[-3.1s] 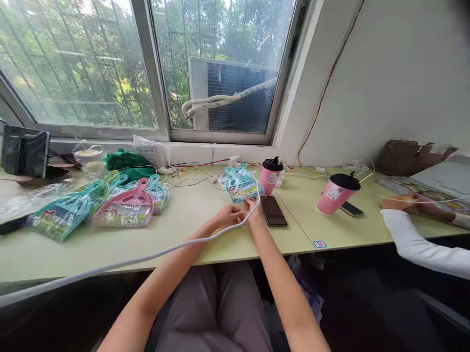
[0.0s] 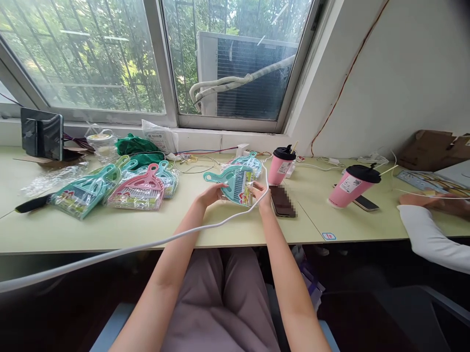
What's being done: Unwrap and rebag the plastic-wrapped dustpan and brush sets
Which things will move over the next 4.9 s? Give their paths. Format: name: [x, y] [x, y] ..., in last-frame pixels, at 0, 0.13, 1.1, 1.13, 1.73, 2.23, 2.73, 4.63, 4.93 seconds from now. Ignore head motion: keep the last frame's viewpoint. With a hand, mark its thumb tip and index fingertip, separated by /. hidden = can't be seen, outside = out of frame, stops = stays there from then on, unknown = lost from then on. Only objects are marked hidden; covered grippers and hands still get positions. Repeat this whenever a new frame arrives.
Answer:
wrapped teal dustpan and brush set: [236, 183] [238, 184] [229, 174] [231, 173] [239, 178] [227, 204] [229, 203] [223, 184] [215, 169]
left hand: [228, 186]/[230, 186] [229, 189]/[230, 189] [223, 178]/[223, 175] [223, 179]/[224, 175] [196, 166]/[199, 164] [218, 186]/[216, 183] [215, 177]/[213, 186] [213, 184]/[209, 185] [216, 184]/[211, 179]

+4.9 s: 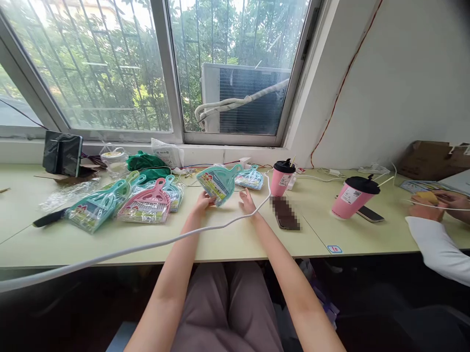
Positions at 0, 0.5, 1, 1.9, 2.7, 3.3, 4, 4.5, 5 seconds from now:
wrapped teal dustpan and brush set: [219, 183] [234, 189] [242, 184] [237, 191] [228, 190] [229, 193] [240, 170] [203, 183] [127, 203]
left hand: [220, 197]/[215, 192] [222, 189]/[220, 185] [223, 190]/[227, 185] [228, 201]/[225, 199] [226, 195]/[221, 197] [220, 196]/[216, 197] [204, 193]/[208, 190] [200, 185]/[200, 185] [128, 203]/[87, 201]
right hand: [240, 190]/[243, 185] [246, 185]/[247, 179] [256, 187]/[246, 183] [252, 188]/[251, 185] [242, 190]/[239, 188] [239, 195]/[244, 188] [252, 181]/[258, 176] [219, 194]/[223, 186] [213, 206]/[210, 202]

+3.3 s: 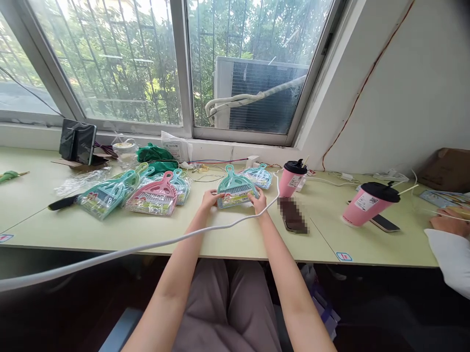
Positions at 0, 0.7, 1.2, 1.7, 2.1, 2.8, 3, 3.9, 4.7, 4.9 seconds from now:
wrapped teal dustpan and brush set: [236, 190] [249, 167] [212, 178] [134, 193] [162, 187] [169, 190] stops
teal dustpan: [258, 176] [258, 176] [258, 176] [258, 176] [258, 176] [251, 179] [242, 190] stops
small teal brush with blue bristles: [258, 176] [258, 176] [258, 176] [258, 176] [258, 176] [249, 180] [241, 189] stops
clear plastic bag: [258, 178] [258, 178] [258, 178] [258, 178] [258, 178] [249, 180] [240, 192] stops
colorful paper label card: [254, 181] [254, 181] [254, 181] [254, 181] [254, 181] [246, 184] [236, 195] [240, 198] [242, 202] [242, 203]
left hand: [227, 192]/[222, 193] [211, 188]/[214, 186] [208, 180]/[207, 180] [136, 193]/[98, 188] [179, 188]/[170, 178] [212, 180]/[215, 177] [221, 183]/[222, 180] [231, 198]/[233, 196] [236, 204]/[240, 198] [238, 205]/[242, 199]
right hand: [246, 193]/[252, 186] [261, 179]/[267, 174] [226, 190]/[230, 182] [220, 202]/[216, 198] [252, 192]/[249, 182] [248, 192]/[240, 194] [247, 207]/[241, 212] [246, 200]/[245, 198] [247, 201]/[246, 202] [246, 200]/[245, 202]

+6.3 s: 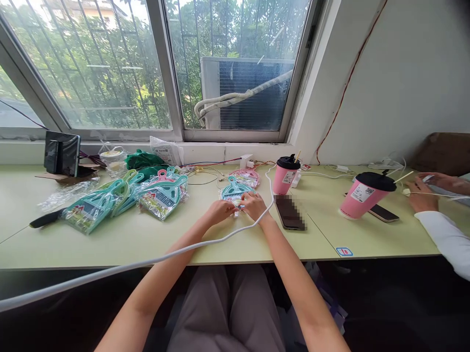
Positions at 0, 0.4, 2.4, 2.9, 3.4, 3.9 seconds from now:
teal dustpan: [236, 192] [237, 195] [233, 199] [240, 205] [242, 214] [244, 220]
small teal brush with blue bristles: [236, 192] [237, 194] [233, 198] [240, 204] [242, 213] [244, 221]
clear plastic bag: [235, 195] [237, 195] [221, 198] [229, 200] [214, 194] [198, 187]
colorful paper label card: [235, 202] [234, 202] [235, 207] [240, 214] [242, 227] [265, 210]
left hand: [237, 209]/[235, 214] [220, 190]/[217, 197] [220, 185]/[217, 192] [225, 190]/[224, 195] unknown
right hand: [242, 207]/[240, 206] [239, 204]/[238, 207] [240, 210]/[232, 206] [245, 220]/[238, 218] [251, 230]/[240, 226] [264, 208]/[262, 207]

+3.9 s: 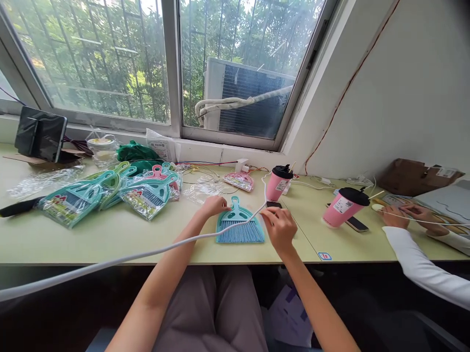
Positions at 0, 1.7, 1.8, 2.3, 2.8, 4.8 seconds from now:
teal dustpan: [239, 223] [224, 206] [224, 204] [216, 223] [215, 222] [226, 215]
small teal brush with blue bristles: [239, 224] [250, 207] [257, 212] [253, 227] [251, 224] [226, 216]
colorful paper label card: [263, 214] [240, 184] stops
left hand: [230, 209]/[224, 212] [221, 190]/[221, 193] [218, 188]/[219, 190] [218, 198]/[210, 203] [214, 210]/[211, 208] [232, 202]/[229, 200]
right hand: [261, 213]/[258, 211] [253, 194]/[245, 206] [260, 194]/[252, 206] [259, 210]/[261, 214] [257, 212]/[256, 213] [227, 204]/[230, 201]

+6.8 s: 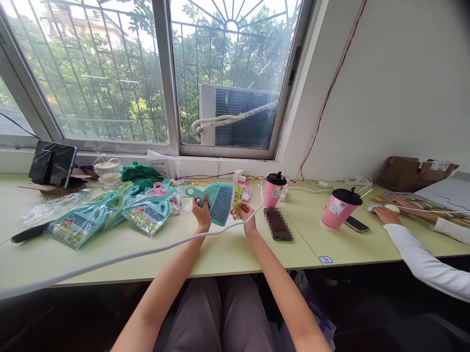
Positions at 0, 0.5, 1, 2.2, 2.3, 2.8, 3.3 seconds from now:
teal dustpan: [217, 199] [219, 201] [226, 203] [235, 202] stops
small teal brush with blue bristles: [219, 201] [220, 201] [227, 203] [236, 202] stops
colorful paper label card: [236, 200] [228, 207] [231, 210] [237, 210] [237, 210] [239, 209] [244, 209]
left hand: [206, 195]/[204, 196] [208, 195]/[205, 197] [215, 197]/[211, 200] [232, 211]/[221, 198] [232, 210]/[221, 199] [233, 210]/[221, 198] [218, 198]/[214, 194]

